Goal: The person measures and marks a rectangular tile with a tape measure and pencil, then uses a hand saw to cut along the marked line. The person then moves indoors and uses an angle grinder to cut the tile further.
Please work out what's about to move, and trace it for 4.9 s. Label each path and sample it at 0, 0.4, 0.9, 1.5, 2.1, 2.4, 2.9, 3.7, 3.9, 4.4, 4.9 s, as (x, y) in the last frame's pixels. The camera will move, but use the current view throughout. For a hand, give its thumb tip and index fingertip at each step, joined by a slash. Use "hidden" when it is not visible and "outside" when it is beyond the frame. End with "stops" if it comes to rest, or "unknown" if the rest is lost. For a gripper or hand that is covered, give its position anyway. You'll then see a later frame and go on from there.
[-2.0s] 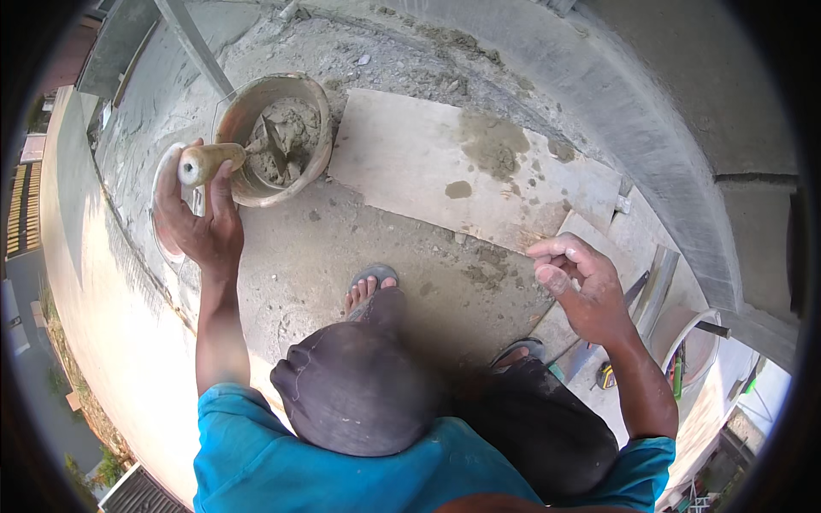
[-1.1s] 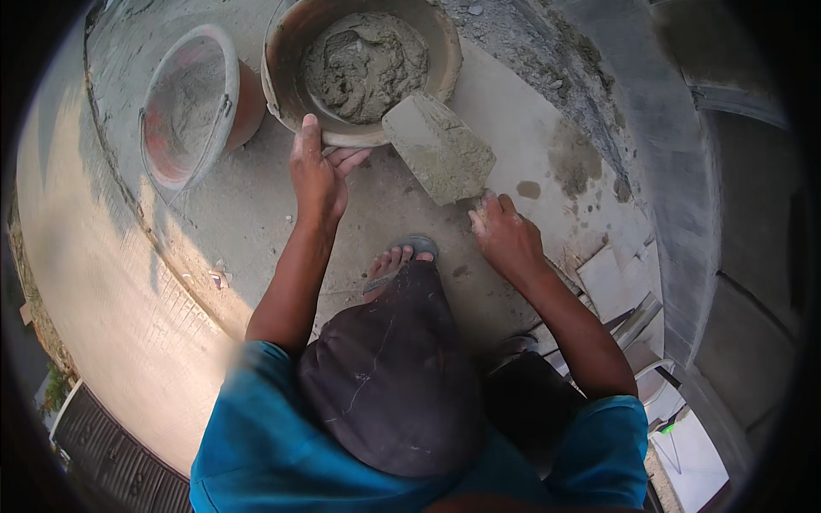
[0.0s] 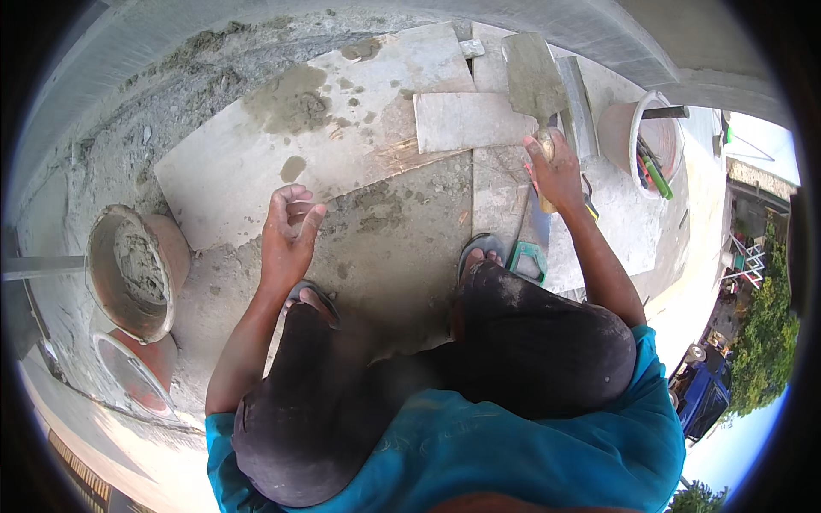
wooden-handled trowel: (539, 109) (449, 61) (437, 45) (310, 85) (209, 74) (209, 71) (242, 43) (153, 156) (223, 147) (200, 142) (302, 1)
left hand: (305, 205)/(292, 193) (279, 214)/(283, 213) (273, 215)/(273, 211) (277, 211)/(275, 212) (283, 222)/(286, 220) (283, 224)/(292, 217) (271, 230)/(284, 222) (242, 236)/(214, 237) (219, 206)/(177, 210) (228, 223)/(186, 223) (288, 215)/(307, 212)
right hand: (521, 141)/(532, 132) (494, 66)/(494, 52) (478, 42)/(481, 30) (341, 80)/(352, 62) (244, 79)/(247, 57) (236, 64)/(244, 40) (270, 34)/(280, 13) (174, 140)/(184, 102) (238, 132)/(239, 111) (229, 131)/(229, 105) (349, 33)/(352, 1)

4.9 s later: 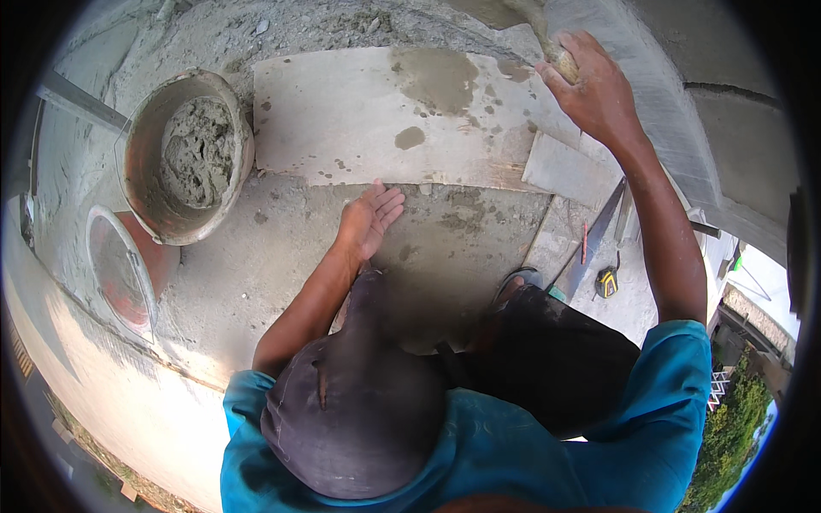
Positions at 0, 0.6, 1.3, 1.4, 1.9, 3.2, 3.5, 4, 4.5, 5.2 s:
wooden-handled trowel: (529, 19) (572, 141) (552, 150) (534, 138) (238, 131) (233, 175) (233, 175) (188, 186) (205, 182) (230, 172)
small rectangular tile: (567, 169) (554, 168) (527, 178) (505, 170) (433, 207) (571, 145) (577, 161) (371, 253) (417, 236) (419, 225)
large stained board: (404, 118) (415, 105) (412, 48) stops
left hand: (376, 180)/(388, 187) (390, 165)/(374, 157) (319, 97)/(297, 94) (427, 145)/(386, 121) (397, 204)/(408, 194) (552, 126)/(536, 118) (567, 159)/(556, 162) (349, 268)/(305, 214) (356, 192)/(358, 174) (395, 230)/(369, 182)
right hand: (542, 66)/(553, 43) (567, 201)/(583, 155) (540, 214)/(567, 178) (520, 211)/(547, 171) (274, 201)/(290, 125) (592, 236)/(604, 230) (625, 190)/(633, 177) (218, 210)/(232, 127) (251, 205)/(260, 182) (290, 177)/(281, 138)

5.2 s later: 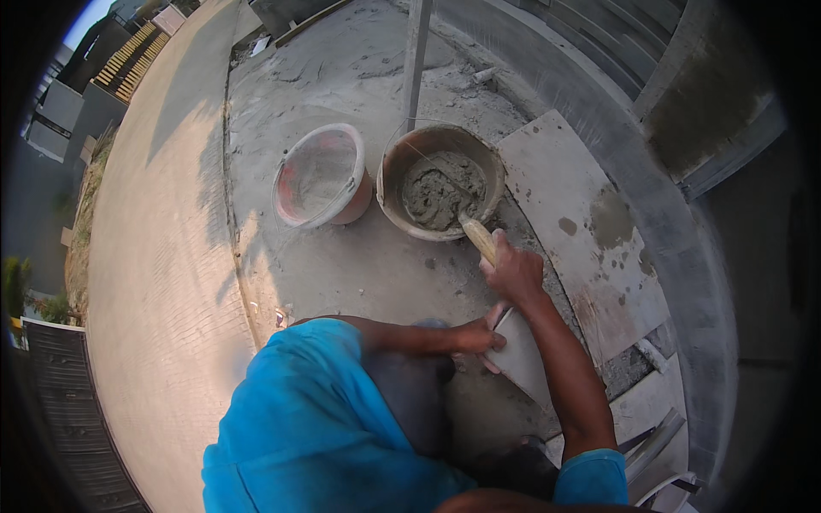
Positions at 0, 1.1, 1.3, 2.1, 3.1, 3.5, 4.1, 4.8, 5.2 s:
wooden-handled trowel: (464, 221) (540, 351) (604, 336) (548, 339) (558, 323) (622, 348) (611, 356) stops
small rectangular tile: (520, 357) (585, 316) (575, 317) (588, 309) (592, 308) (562, 316) (577, 331) (570, 341) (613, 346)
left hand: (506, 346)/(512, 308) (544, 340)/(562, 288) (542, 336)/(560, 293) (544, 325)/(562, 296) (538, 323)/(554, 291) (537, 269)/(555, 258) (550, 270)/(567, 260) (562, 257)/(565, 264) (594, 246)/(586, 259)
right hand: (483, 260)/(499, 234) (519, 399)/(538, 388) (567, 367)/(573, 366) (547, 377)/(556, 369) (555, 357)/(568, 348) (604, 366)/(600, 365) (605, 371)/(610, 358) (608, 373)/(604, 361) (631, 384)/(632, 372)

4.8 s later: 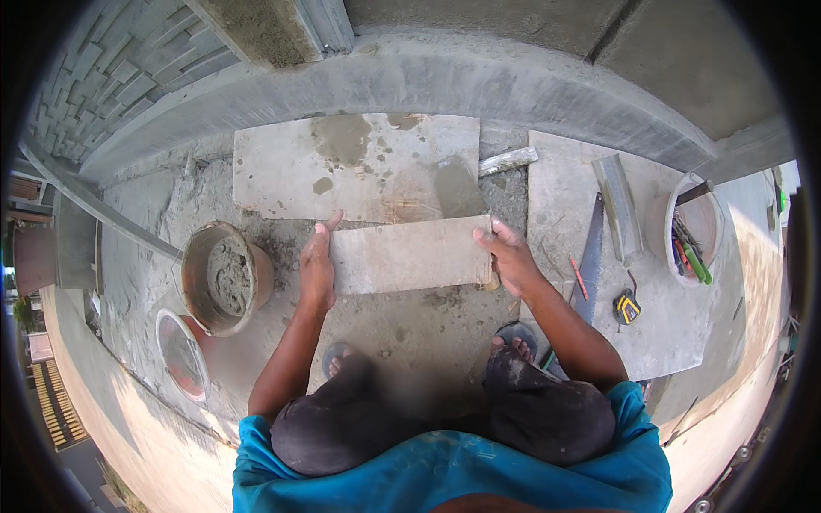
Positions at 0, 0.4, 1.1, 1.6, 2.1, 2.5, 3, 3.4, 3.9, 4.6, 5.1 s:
small rectangular tile: (410, 254) (450, 210) (551, 132) (551, 132) (546, 133) (578, 139) (695, 101) (696, 91) (694, 104) (701, 111) (705, 118)
left hand: (318, 223)/(340, 216) (332, 182)/(356, 187) (511, 114)/(503, 120) (502, 115)/(496, 120) (490, 116)/(483, 123) (525, 121)/(519, 123) outside unknown
right hand: (476, 231)/(470, 222) (507, 211)/(502, 198) (603, 147)/(604, 157) (603, 146)/(595, 153) (594, 147)/(584, 154) (623, 159)/(614, 161) (705, 105)/(705, 119) (706, 90)/(708, 109) (702, 103)/(709, 123) (714, 109)/(714, 127) (717, 113)/(713, 125)

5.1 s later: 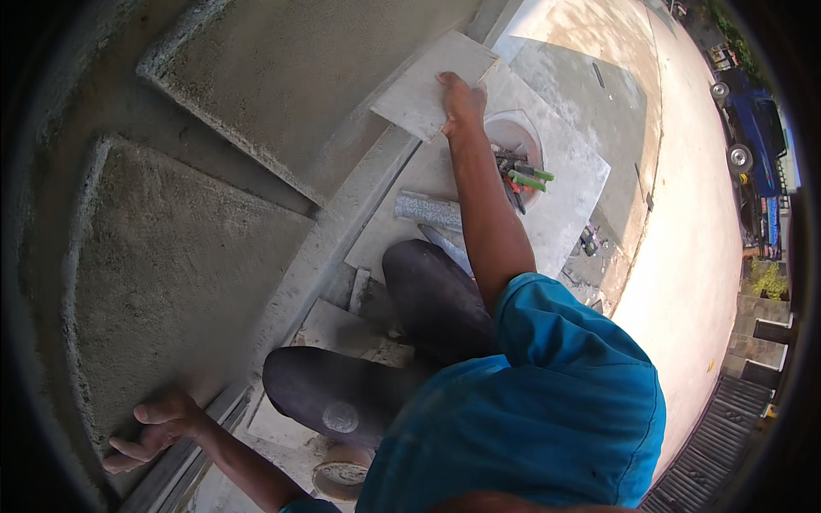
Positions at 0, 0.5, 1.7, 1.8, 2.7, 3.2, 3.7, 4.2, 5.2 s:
small rectangular tile: (434, 86) (442, 80) (419, 106) (447, 74) (395, 209) (398, 208) (420, 229) (417, 162) (406, 128)
left hand: (133, 399)/(107, 428) (138, 408)/(106, 430) (136, 398)/(111, 431) (140, 402)/(113, 426) (142, 398)/(108, 422) (135, 385)/(106, 417) (396, 322)/(351, 294) (380, 187)/(379, 185) (369, 151)/(372, 153)
right hand: (440, 71)/(445, 72) (443, 73)/(452, 73) (425, 94)/(442, 89) (450, 64)/(457, 67) (390, 207)/(409, 194) (397, 208)/(411, 195) (432, 226)/(432, 207) (435, 147)/(438, 138) (420, 112)/(427, 100)

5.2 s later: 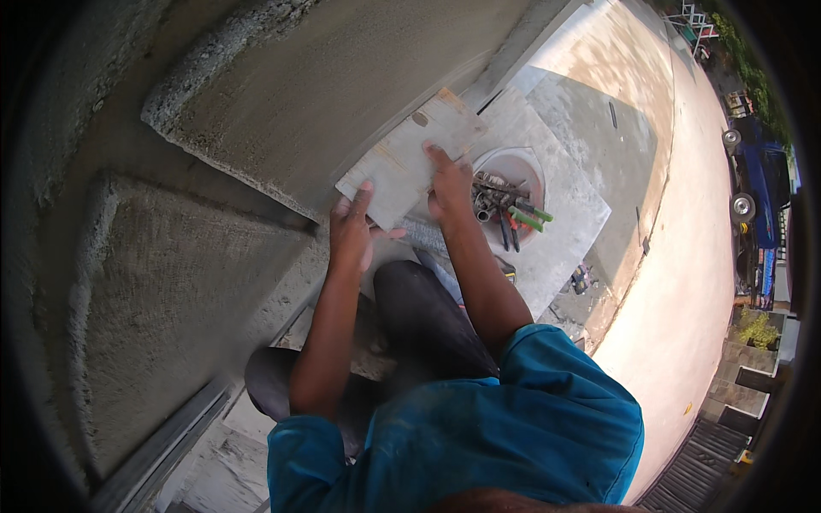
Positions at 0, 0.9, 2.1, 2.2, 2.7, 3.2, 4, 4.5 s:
small rectangular tile: (410, 158) (440, 122) (436, 166) (429, 179) (409, 238) (353, 262) (338, 285) (313, 296)
left hand: (371, 180)/(374, 179) (409, 137)/(409, 142) (395, 207)/(374, 174) (383, 214)/(366, 185) (351, 262)/(340, 253) (295, 303)/(293, 299) (266, 324)/(285, 306) (249, 340)/(263, 318)
right hand: (427, 143)/(436, 130) (456, 106)/(463, 100) (461, 155)/(466, 133) (454, 167)/(459, 142) (420, 233)/(415, 213) (378, 243)/(373, 219) (381, 254)/(370, 235) (378, 253)/(375, 219)

